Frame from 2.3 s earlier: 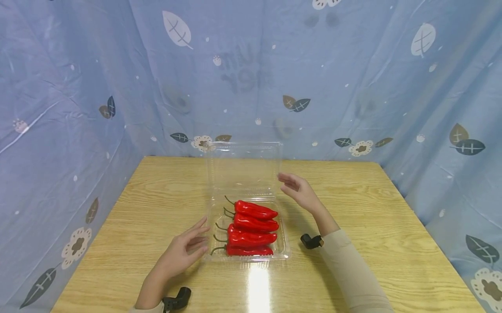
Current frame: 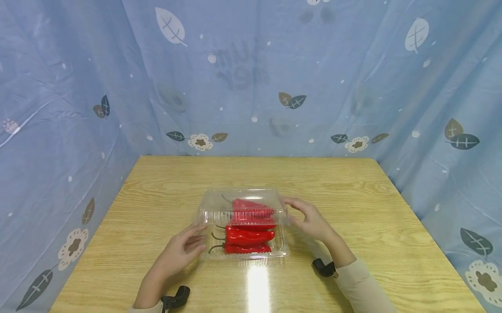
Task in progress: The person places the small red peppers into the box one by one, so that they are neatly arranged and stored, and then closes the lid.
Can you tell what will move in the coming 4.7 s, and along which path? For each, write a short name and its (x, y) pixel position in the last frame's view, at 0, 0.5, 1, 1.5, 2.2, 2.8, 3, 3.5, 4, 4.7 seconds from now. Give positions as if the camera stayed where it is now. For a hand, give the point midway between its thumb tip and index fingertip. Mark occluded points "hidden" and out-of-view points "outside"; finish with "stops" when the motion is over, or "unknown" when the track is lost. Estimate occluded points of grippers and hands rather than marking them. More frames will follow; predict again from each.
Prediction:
left hand: (207, 236) (207, 236) (203, 232) (197, 227) (204, 236) stops
right hand: (284, 209) (284, 215) (286, 221) (284, 230) (282, 234) stops

